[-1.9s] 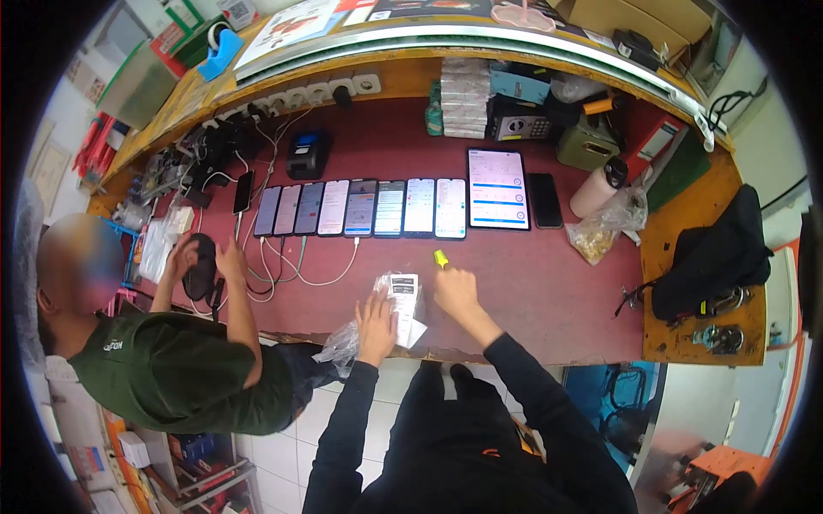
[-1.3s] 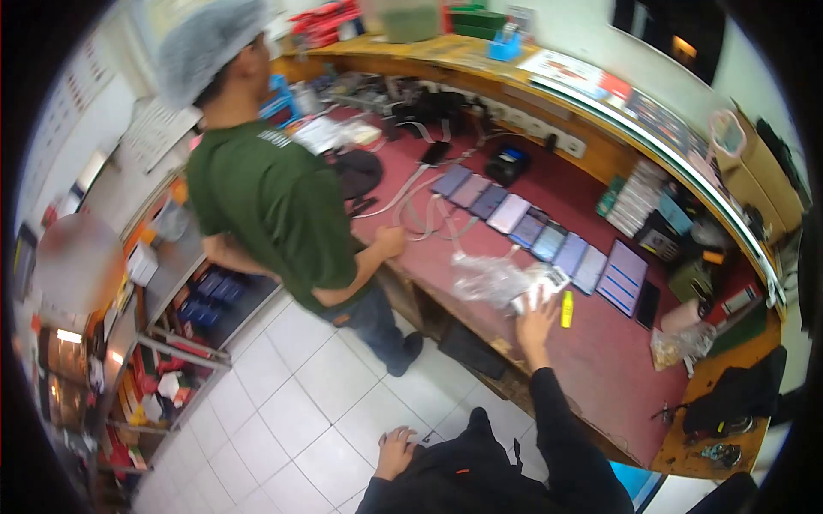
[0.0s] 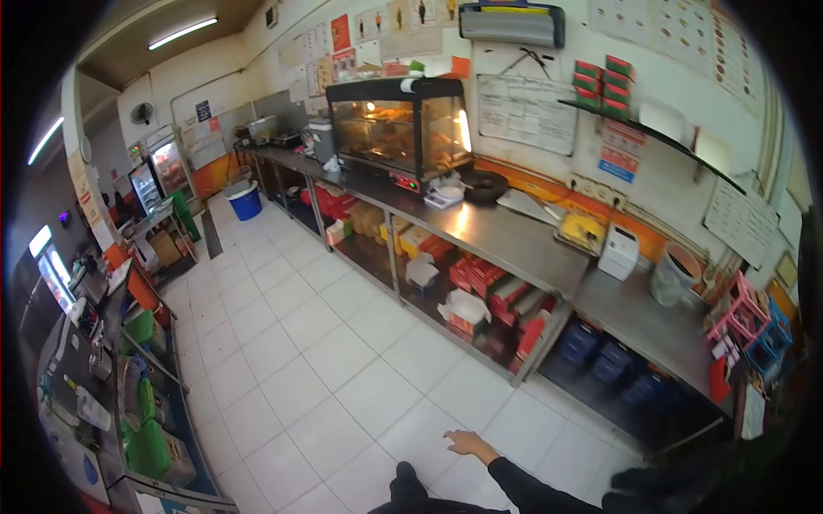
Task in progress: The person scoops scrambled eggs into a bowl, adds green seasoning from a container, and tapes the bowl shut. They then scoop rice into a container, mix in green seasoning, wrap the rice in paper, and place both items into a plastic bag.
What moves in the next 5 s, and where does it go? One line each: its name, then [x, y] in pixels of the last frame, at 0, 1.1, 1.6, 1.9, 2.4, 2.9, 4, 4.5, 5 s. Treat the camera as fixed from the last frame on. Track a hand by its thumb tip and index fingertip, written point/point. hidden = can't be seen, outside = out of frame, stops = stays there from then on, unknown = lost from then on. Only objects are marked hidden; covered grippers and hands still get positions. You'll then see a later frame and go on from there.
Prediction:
square steel food pan: hidden hidden hidden hidden [106, 338] [106, 338] [113, 331] [106, 306] [106, 306]
square steel pan lid: hidden hidden hidden hidden [100, 327] [100, 327] [102, 320] [103, 282] [118, 282]
left hand: [357, 508]/[355, 510] [316, 311]/[318, 317] [302, 274]/[303, 278] [308, 267]/[307, 271] [258, 301]/[260, 307] [166, 294]/[167, 295] [112, 318]/[110, 325] [104, 295]/[98, 297] [99, 290]/[100, 291]
right hand: [448, 452]/[445, 438] [372, 271]/[372, 269] [383, 287]/[384, 291] [355, 249]/[357, 253] [266, 228]/[263, 229] [252, 268]/[252, 271] [100, 303]/[98, 305] [102, 278]/[100, 280] [116, 271]/[116, 277]

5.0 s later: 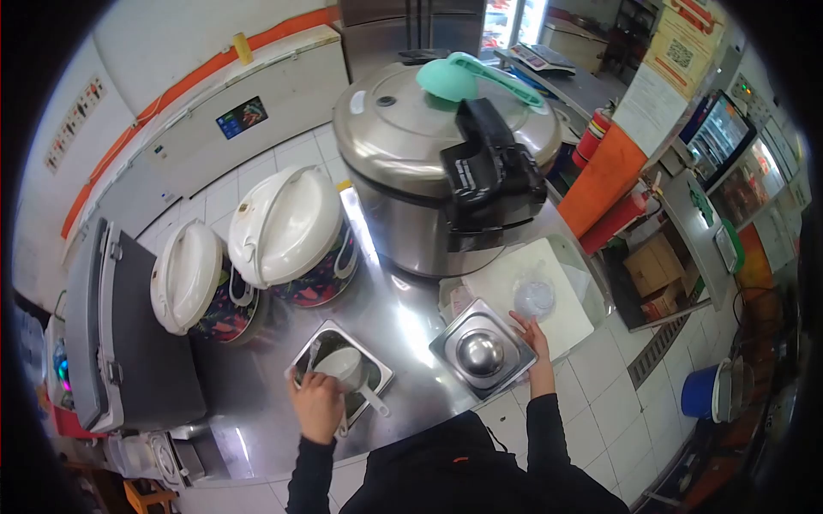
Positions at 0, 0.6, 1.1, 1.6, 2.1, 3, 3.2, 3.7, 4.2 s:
small translucent plastic bowl: [339, 369] [400, 317] stops
teal rice scoop: [471, 77] [471, 77] [514, 33] [532, 85] [465, 120] [535, 116] [564, 162] [510, 346] [352, 369]
large steel rice cooker lid: [444, 126] [444, 126] [448, 117] [455, 32] [444, 30] [445, 39] [450, 52] [443, 117] [446, 115]
left hand: [339, 388]/[339, 388] [438, 327]/[437, 320] [477, 216]/[506, 218] outside outside outside [465, 21]/outside [428, 259]/[436, 239] [313, 402]/[314, 400]
right hand: [532, 319]/[511, 316] [578, 164]/[572, 148] [552, 57]/[550, 40] [572, 99]/[572, 83] [496, 119]/[492, 113] [553, 146]/[556, 142] [581, 193]/[583, 198] [521, 374]/[504, 365] [387, 397]/[375, 362]

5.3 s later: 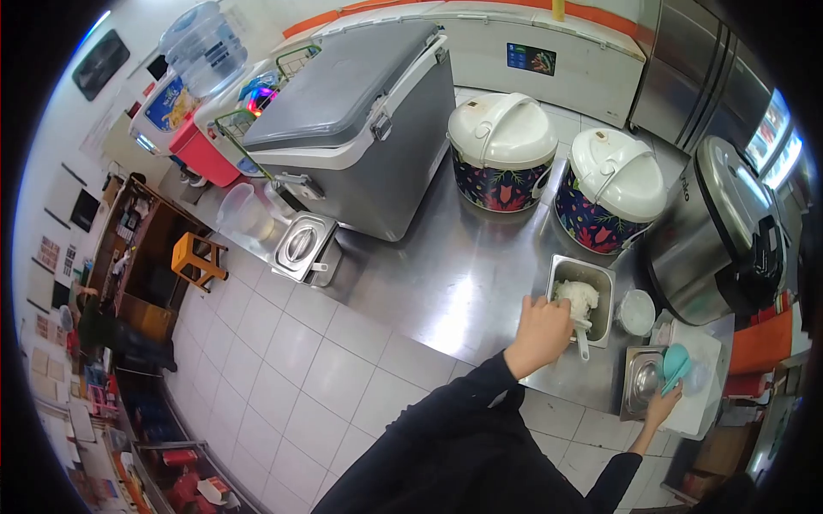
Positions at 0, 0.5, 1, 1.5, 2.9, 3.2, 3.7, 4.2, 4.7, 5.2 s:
white rice paddle: [561, 298] [574, 312] [620, 364] [703, 399] hidden hidden hidden hidden hidden hidden
left hand: [566, 323]/[560, 316] [550, 359]/[555, 343] [590, 418]/[596, 391] [554, 298]/[552, 291] unknown
right hand: [662, 389]/[682, 377] [662, 392]/[683, 380] [620, 392]/[609, 383] [701, 418]/[707, 420] outside outside unknown

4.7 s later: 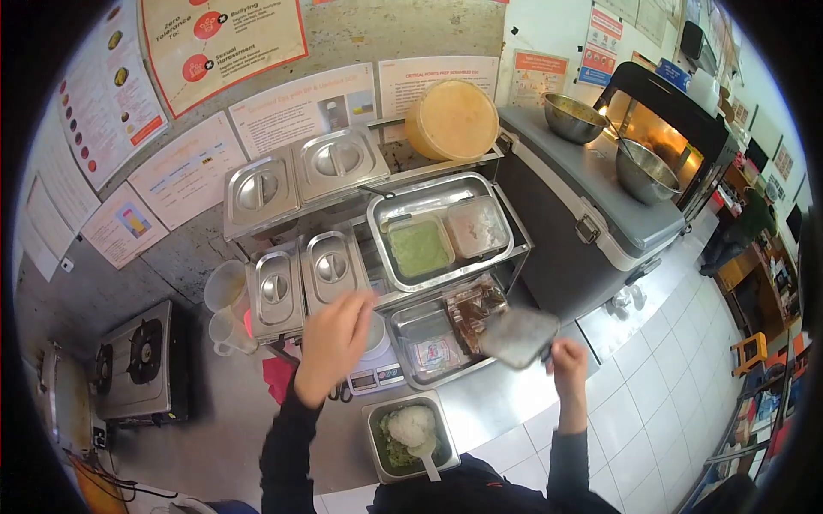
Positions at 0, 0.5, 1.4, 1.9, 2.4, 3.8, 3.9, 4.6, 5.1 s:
clear plastic container lid: [519, 337] [486, 398] stops
white measuring spoon: [428, 203] [467, 236] [533, 297] [422, 251] [449, 223] [425, 439] [426, 439] [439, 214] [412, 216]
left hand: [366, 310]/[370, 298] [441, 203]/[441, 202] [485, 310]/[495, 292] [340, 406]/[340, 401] [341, 434]/[344, 431] [361, 439]/[357, 428] [361, 438]/[357, 427] [375, 436]/[371, 429] [376, 441]/[375, 438]
right hand: [553, 345]/[550, 354] [511, 414]/[512, 411] [515, 298]/[512, 278] [421, 255]/[417, 244] [447, 212]/[446, 214] [438, 452]/[427, 446] [439, 454]/[430, 447] [447, 216]/[441, 206] [441, 237]/[432, 227]

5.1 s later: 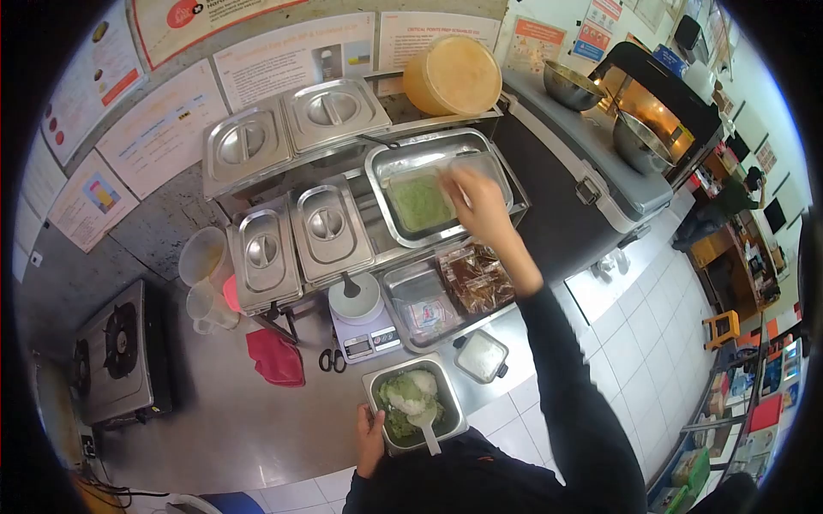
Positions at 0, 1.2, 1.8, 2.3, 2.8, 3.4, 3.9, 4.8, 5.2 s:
square steel food pan: [414, 405] [414, 403] [431, 411] [588, 472] outside outside hidden hidden hidden
white rice paddle: [426, 425] [426, 425] [426, 425] [564, 472] outside outside outside outside hidden
clear plastic container lid: [481, 356] [421, 192] [423, 194] [423, 194] hidden hidden hidden hidden hidden
left hand: [381, 412]/[378, 408] [384, 411]/[382, 412] [401, 422]/[397, 411] [574, 469]/[578, 465] [652, 510]/[658, 504] outside unknown
right hand: [455, 188]/[446, 177] [455, 193]/[452, 181] [472, 398]/[459, 390] [595, 499]/[592, 495] outside unknown

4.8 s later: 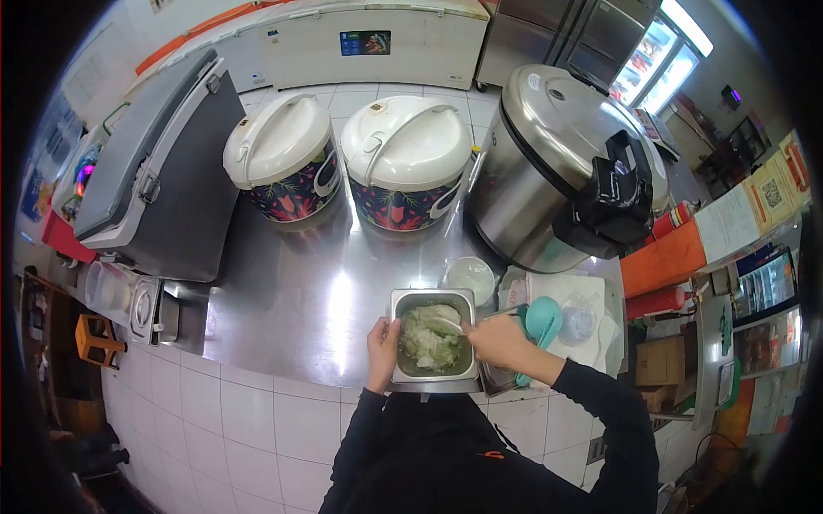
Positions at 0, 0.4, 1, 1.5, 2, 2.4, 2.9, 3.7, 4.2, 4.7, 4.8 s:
square steel food pan: [433, 335] [433, 334] [436, 334] [442, 332] [441, 333] [441, 333] [439, 333] [450, 332] stops
white rice paddle: [446, 325] [442, 313] [439, 343] [450, 315] [441, 326] [436, 350] [453, 323] [459, 352] [469, 344] stops
left hand: [398, 321]/[398, 332] [400, 321]/[400, 331] [400, 322]/[400, 331] [406, 324]/[404, 337] [404, 326]/[407, 334] [406, 327]/[407, 334] [402, 327]/[405, 334] [418, 323]/[415, 334] [412, 329]/[410, 339] [455, 275]/[450, 262] [446, 260]/[443, 258]
right hand: [478, 347]/[473, 329] [473, 325]/[463, 311] [451, 366]/[446, 351] [484, 338]/[480, 326] [463, 344]/[457, 327] [465, 374]/[456, 355] [473, 342]/[469, 328] [471, 348]/[463, 343] [484, 339]/[476, 332] [496, 339]/[488, 333] [499, 340]/[491, 334]

